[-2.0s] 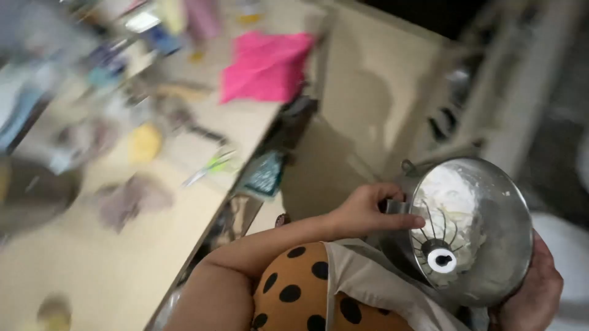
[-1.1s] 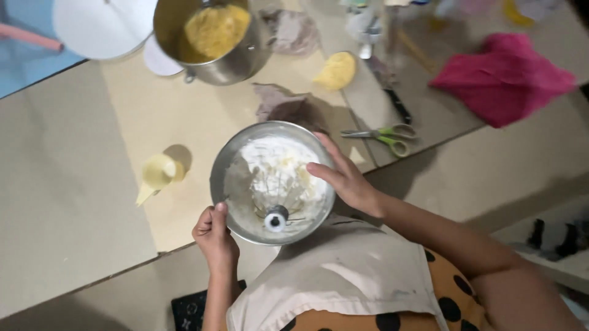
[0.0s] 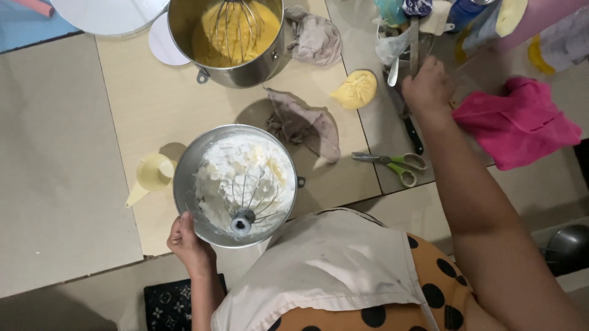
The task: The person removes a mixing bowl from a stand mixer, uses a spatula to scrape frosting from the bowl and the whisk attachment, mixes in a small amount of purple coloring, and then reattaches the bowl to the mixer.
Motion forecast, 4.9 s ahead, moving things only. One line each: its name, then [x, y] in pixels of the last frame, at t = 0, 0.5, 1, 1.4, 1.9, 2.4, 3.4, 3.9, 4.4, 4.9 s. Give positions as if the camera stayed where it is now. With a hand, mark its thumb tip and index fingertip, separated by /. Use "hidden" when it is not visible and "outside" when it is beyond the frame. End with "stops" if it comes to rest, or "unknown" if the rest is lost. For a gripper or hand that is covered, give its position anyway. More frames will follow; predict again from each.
steel mixing bowl of white frosting: [236, 186] [235, 184] [241, 188] [256, 192] [249, 193] [248, 186] [247, 192] [251, 196] [251, 201] [259, 201]
wire whisk attachment: [248, 202] [242, 206] [233, 211] [249, 214] [244, 214] [249, 207] [248, 212] [235, 215] [227, 220] [243, 228]
purple spatula with wooden handle: [414, 46] [424, 44] [347, 102] [315, 148] [287, 145] [250, 141] [229, 173] [255, 148] [224, 186] [263, 149]
left hand: [187, 213]/[184, 242] [173, 214]/[179, 205] [179, 183]/[180, 181] [212, 185]/[205, 170] [205, 183]/[201, 169] [186, 172]/[192, 166] [198, 153]/[195, 148] [205, 225]/[186, 188] [180, 184]/[201, 163] [195, 177]/[211, 163]
right hand: [410, 78]/[427, 64] [439, 65]/[438, 68] [390, 133]/[378, 125] [333, 147]/[336, 154] [252, 170]/[251, 164] [273, 136]/[288, 159] [272, 157]/[276, 166] [289, 139]/[295, 159] [260, 181]/[253, 179] [310, 146]/[315, 164]

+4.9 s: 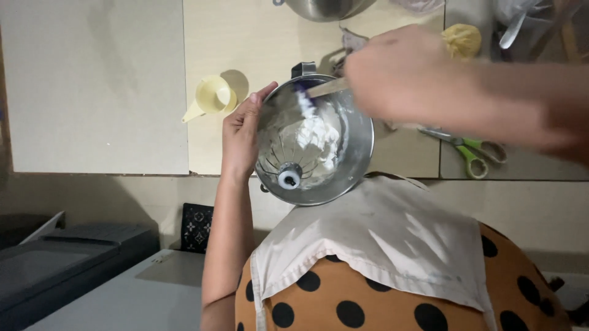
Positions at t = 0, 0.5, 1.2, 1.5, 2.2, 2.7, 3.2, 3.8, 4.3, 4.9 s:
steel mixing bowl of white frosting: [315, 140] [313, 137] [316, 136] [313, 133] [322, 130] [330, 129] [326, 131] [314, 133] [309, 128] [327, 120]
wire whisk attachment: [291, 163] [291, 160] [289, 160] [284, 152] [289, 142] [312, 154] [311, 154] [291, 151] [287, 144] [305, 154]
purple spatula with wooden handle: [331, 86] [311, 99] [286, 121] [315, 92] [292, 114] [351, 86] [320, 105] [336, 85] [338, 76] [304, 134]
left hand: [257, 96]/[275, 87] [260, 92]/[277, 83] [254, 94]/[276, 81] [265, 146]/[250, 114] [266, 107]/[275, 88] [263, 102]/[279, 87] [266, 106]/[278, 88] [255, 139]/[255, 103] [255, 116]/[259, 83] [272, 78]/[288, 68]
right hand: [394, 86]/[395, 108] [390, 79]/[403, 103] [312, 123]/[315, 134] [364, 90]/[361, 93] [335, 129]/[322, 116] [404, 92]/[400, 98] [360, 100]/[362, 113] [397, 88]/[399, 113] [414, 79]/[411, 98] [351, 154]/[332, 135]

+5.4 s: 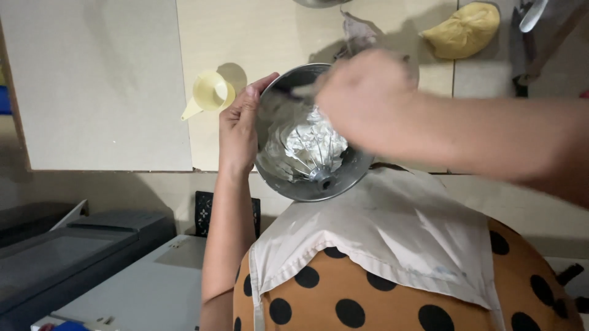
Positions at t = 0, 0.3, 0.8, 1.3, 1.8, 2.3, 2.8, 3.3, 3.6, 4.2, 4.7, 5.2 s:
steel mixing bowl of white frosting: [316, 132] [312, 134] [310, 135] [304, 131] [295, 117] [311, 109] [306, 122] [308, 125] [317, 127] [320, 129] [318, 128] [306, 126]
wire whisk attachment: [316, 158] [310, 159] [317, 160] [296, 160] [275, 146] [293, 141] [287, 147] [277, 143] [285, 139] [318, 156] [304, 160] [308, 156]
purple spatula with wooden handle: [307, 90] [303, 111] [306, 102] [312, 94] [298, 74] [296, 99] [298, 92] [339, 78] [341, 78] [313, 114] [294, 122] [294, 116]
left hand: [253, 87]/[274, 77] [248, 90]/[271, 80] [260, 148]/[223, 120] [253, 162]/[231, 131] [229, 92]/[248, 69] [241, 76]/[248, 54] [251, 145]/[241, 121] [251, 133]/[253, 86] [263, 127]/[262, 84] [260, 137]/[273, 83] [260, 137]/[268, 86] [255, 130]/[261, 77]
right hand: [375, 90]/[380, 92] [364, 120]/[352, 111] [338, 98]/[340, 108] [376, 96]/[370, 123] [375, 90]/[344, 69] [331, 94]/[339, 99] [371, 89]/[328, 80] [404, 87]/[403, 106] [385, 86]/[394, 82] [368, 117]/[368, 118] [335, 137]/[327, 129] [354, 120]/[345, 110]

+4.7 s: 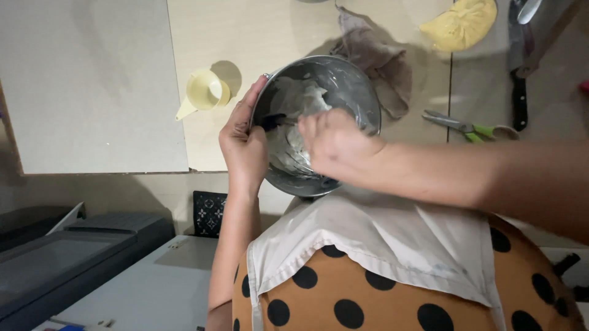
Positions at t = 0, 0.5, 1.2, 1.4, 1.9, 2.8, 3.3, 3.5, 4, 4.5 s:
steel mixing bowl of white frosting: [316, 126] [304, 125] [308, 122] [309, 122] [303, 125] [238, 132] stops
wire whisk attachment: [302, 158] [306, 154] [302, 158] [303, 158] [311, 152] [284, 138] [264, 123] [246, 125] stops
purple spatula with wooden handle: [292, 120] [291, 114] [278, 125] [286, 141] [300, 96] [294, 82] [298, 88] [303, 91] [288, 101] [294, 114]
left hand: [257, 135]/[264, 83] [252, 129]/[257, 74] [259, 90]/[265, 66] [264, 88]/[270, 65] [253, 94]/[256, 73] [292, 166]/[303, 143] [271, 137]/[249, 123] [247, 127]/[224, 125] [249, 125]/[229, 128] [248, 118]/[230, 127]
right hand: [334, 135]/[325, 126] [352, 117]/[344, 107] [321, 114]/[323, 115] [336, 143]/[327, 130] [348, 84]/[343, 79] [339, 78]/[327, 73] [339, 90]/[325, 85] [341, 92]/[334, 88] [320, 96]/[318, 104] [338, 115]/[347, 118]

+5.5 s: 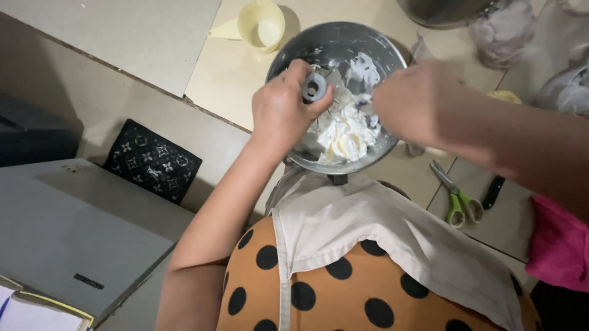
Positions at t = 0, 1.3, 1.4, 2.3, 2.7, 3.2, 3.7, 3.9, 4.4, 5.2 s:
purple spatula with wooden handle: [370, 103] [373, 125] [380, 116] [365, 147] [374, 141] [419, 80] [370, 109] [376, 119] [375, 106] [419, 113]
left hand: [332, 90]/[309, 81] [333, 87]/[313, 74] [334, 87]/[313, 74] [334, 81]/[308, 71] [332, 80]/[308, 73] [327, 92]/[308, 89] [334, 88]/[307, 84] [333, 87]/[305, 86] [330, 86]/[304, 84] [328, 78]/[301, 86]
right hand: [421, 114]/[439, 128] [411, 110]/[407, 139] [418, 114]/[407, 132] [425, 154]/[425, 178] [424, 152]/[431, 170] [520, 85]/[524, 115] [403, 148]/[398, 132] [410, 167]/[407, 145] [411, 148]/[404, 133] [453, 149]/[459, 151]

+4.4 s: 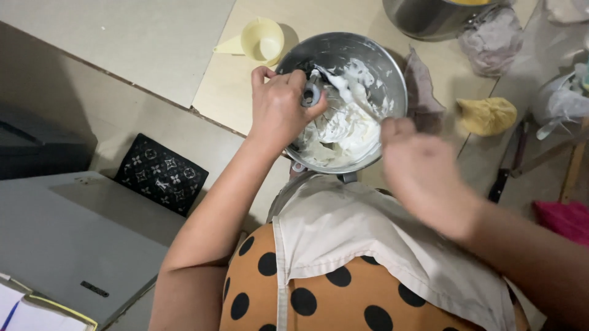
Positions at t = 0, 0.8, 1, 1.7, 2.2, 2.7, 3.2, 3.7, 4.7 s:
purple spatula with wooden handle: [368, 110] [409, 116] [395, 110] [368, 132] [391, 128] [366, 126] [380, 116] [371, 133] [365, 130]
right hand: [404, 150]/[397, 136] [442, 149]/[449, 151] [418, 135]/[420, 155] [393, 173]/[388, 149] [434, 177]/[423, 168] [401, 164]/[387, 139] [409, 144]/[400, 153] [397, 169]/[392, 156] [384, 158]/[381, 170]

